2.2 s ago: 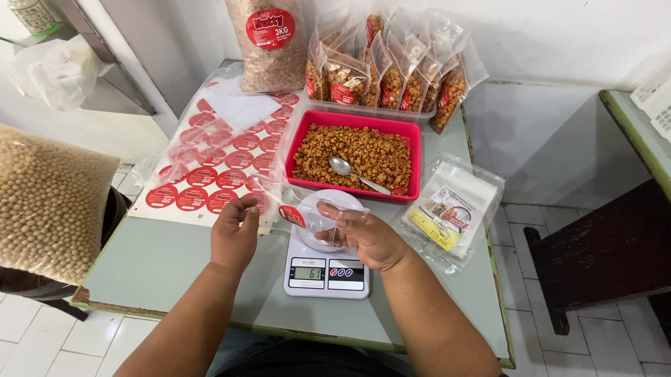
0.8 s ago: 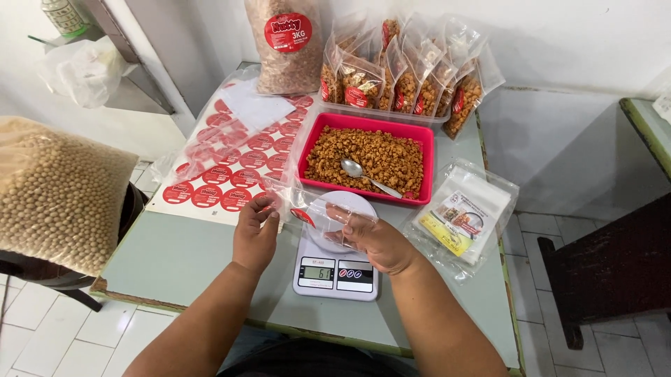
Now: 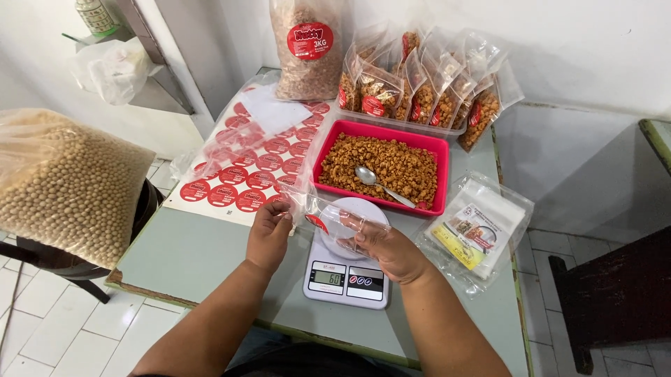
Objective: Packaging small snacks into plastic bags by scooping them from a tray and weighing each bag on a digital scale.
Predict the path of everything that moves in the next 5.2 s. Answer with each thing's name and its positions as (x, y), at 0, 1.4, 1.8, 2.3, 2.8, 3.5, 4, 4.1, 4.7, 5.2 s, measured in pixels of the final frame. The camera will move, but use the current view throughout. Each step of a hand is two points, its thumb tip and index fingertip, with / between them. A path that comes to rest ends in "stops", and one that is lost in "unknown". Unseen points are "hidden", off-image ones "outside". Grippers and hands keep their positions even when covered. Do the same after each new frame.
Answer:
clear plastic pouch with red label: (328, 222) (330, 224) (318, 241) (317, 249) (316, 248) (319, 238) (316, 241) (315, 243) (320, 239) (321, 230)
left hand: (287, 220)/(284, 209) (274, 217)/(275, 221) (263, 196)/(282, 227) (280, 231)/(280, 239) (276, 238)/(278, 230) (254, 213)/(266, 195) (272, 226)/(274, 206) (272, 225)/(276, 207) (275, 223)/(277, 212) (269, 219)/(276, 220)
right hand: (358, 234)/(342, 219) (366, 227)/(349, 216) (343, 258)/(329, 235) (333, 277)/(321, 246) (337, 277)/(324, 266) (340, 267)/(332, 224) (340, 268)/(326, 250) (341, 269)/(325, 255) (343, 264)/(328, 250) (371, 224)/(343, 216)

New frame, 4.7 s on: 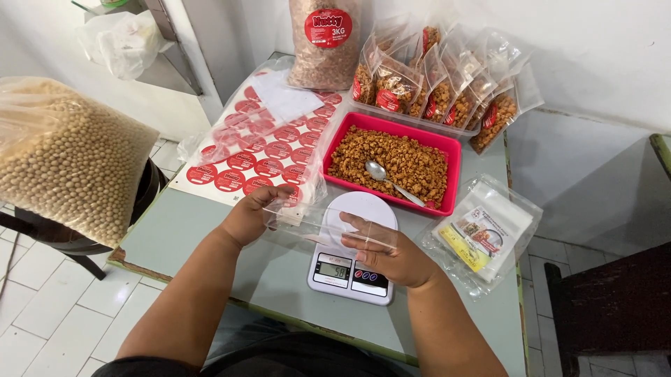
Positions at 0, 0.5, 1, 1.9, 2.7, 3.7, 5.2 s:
clear plastic pouch with red label: (329, 229) (330, 221) (337, 212) (324, 216) (295, 158) (295, 154) (295, 149)
metal spoon: (389, 181) (389, 181) (389, 181) (389, 181) (386, 175) (392, 158) (401, 157)
left hand: (283, 210)/(286, 200) (277, 207)/(284, 207) (280, 206)/(281, 205) (346, 187)/(368, 204) (300, 163)/(312, 151) (302, 162)/(299, 158) (307, 157)/(297, 149)
right hand: (354, 257)/(339, 241) (383, 219)/(355, 208) (391, 212)/(367, 198) (392, 221)/(353, 214) (410, 192)/(415, 196) (412, 172)/(412, 170) (410, 163)/(418, 171)

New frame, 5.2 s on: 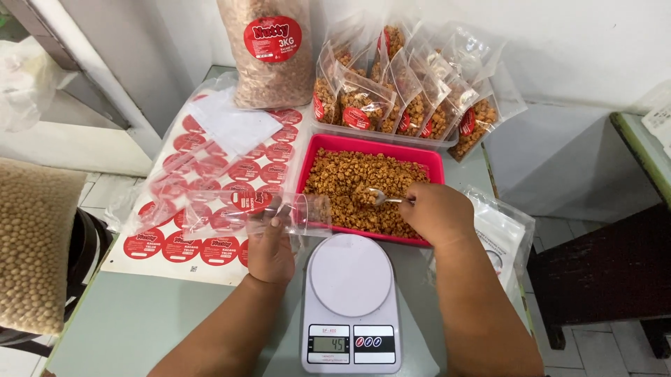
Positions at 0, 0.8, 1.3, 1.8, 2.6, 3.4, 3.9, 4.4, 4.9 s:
clear plastic pouch with red label: (260, 210) (268, 216) (280, 217) (275, 220) (276, 221) (273, 220) (275, 223) (275, 221) (268, 221)
metal spoon: (389, 199) (388, 202) (385, 202) (383, 202) (374, 215) (391, 200) (384, 202) (365, 213) (411, 208)
left hand: (277, 219)/(263, 206) (266, 214)/(286, 205) (277, 213)/(304, 209) (270, 217)/(296, 209) (288, 219)/(284, 207) (274, 221)/(304, 210) (287, 224)/(284, 211) (294, 220)/(278, 210) (272, 218)/(292, 209)
right hand: (401, 206)/(410, 211) (405, 206)/(411, 206) (381, 210)/(382, 216) (392, 210)/(394, 219) (397, 215)/(399, 219) (412, 214)/(403, 218) (398, 208)/(405, 218) (385, 219)/(387, 218) (437, 218)/(430, 230)

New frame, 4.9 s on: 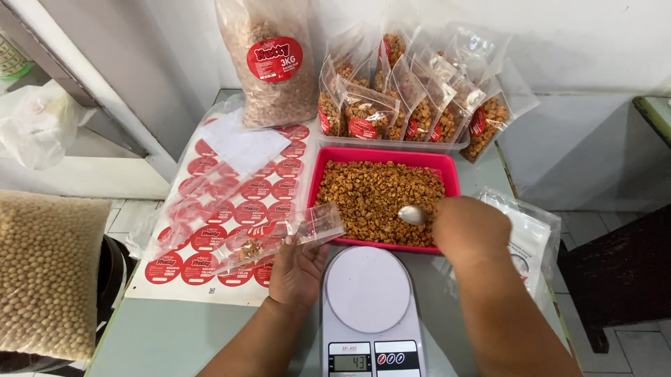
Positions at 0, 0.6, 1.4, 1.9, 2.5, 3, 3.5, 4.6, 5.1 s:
clear plastic pouch with red label: (279, 237) (279, 237) (285, 237) (292, 239) (287, 234) (286, 236) (284, 236) stops
metal spoon: (421, 216) (401, 205) (400, 205) (354, 235) (408, 214) (413, 202) (408, 198) (390, 192) (401, 209)
left hand: (282, 234)/(302, 223) (289, 235)/(301, 224) (300, 236)/(307, 226) (295, 236)/(317, 222) (276, 240)/(307, 223) (282, 237)/(309, 222) (286, 236)/(311, 227) (266, 229)/(301, 215) (265, 238)/(297, 222)
right hand: (449, 225)/(443, 238) (418, 211)/(422, 219) (416, 211)/(425, 211) (381, 231)/(384, 237) (429, 222)/(422, 230) (428, 205)/(430, 210) (426, 203)/(432, 202) (417, 204)/(417, 208) (417, 216)/(413, 216)

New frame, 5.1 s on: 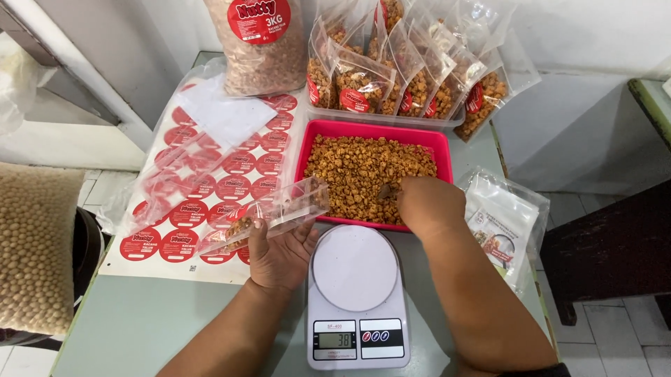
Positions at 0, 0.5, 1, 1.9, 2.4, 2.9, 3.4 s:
clear plastic pouch with red label: (265, 216) (267, 217) (280, 216) (270, 217) stops
metal spoon: (393, 191) (394, 187) (363, 206) (393, 196) (395, 180) (395, 183) (387, 190)
left hand: (250, 218)/(284, 201) (266, 218)/(294, 206) (294, 222)/(296, 205) (273, 216)/(296, 218) (275, 216)/(294, 215) (280, 217)/(292, 218) (286, 216)/(294, 213)
right hand: (410, 198)/(405, 198) (409, 189)/(419, 189) (383, 208)/(386, 204) (403, 197)/(404, 199) (411, 186)/(418, 186) (409, 187)/(417, 186) (410, 194)/(412, 198)

